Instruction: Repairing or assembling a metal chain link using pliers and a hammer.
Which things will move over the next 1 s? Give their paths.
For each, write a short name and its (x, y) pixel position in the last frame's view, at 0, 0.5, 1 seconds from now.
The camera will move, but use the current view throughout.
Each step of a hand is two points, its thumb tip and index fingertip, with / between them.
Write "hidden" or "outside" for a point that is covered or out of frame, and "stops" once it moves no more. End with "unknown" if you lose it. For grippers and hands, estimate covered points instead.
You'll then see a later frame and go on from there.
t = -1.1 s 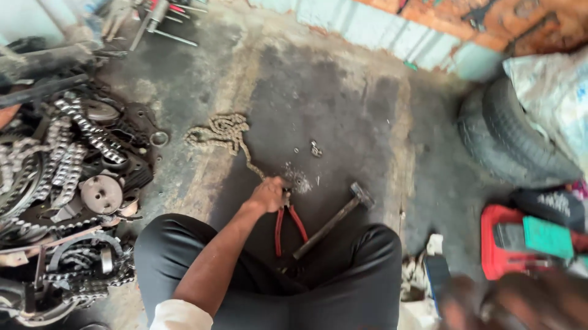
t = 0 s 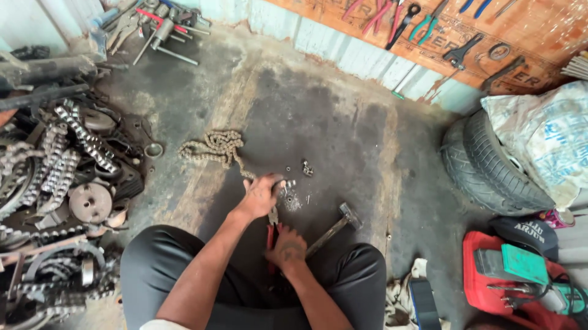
red-handled pliers: (273, 233) (299, 218) (296, 203)
right hand: (263, 249)/(286, 226) (290, 229)/(289, 220) (295, 218)/(288, 212)

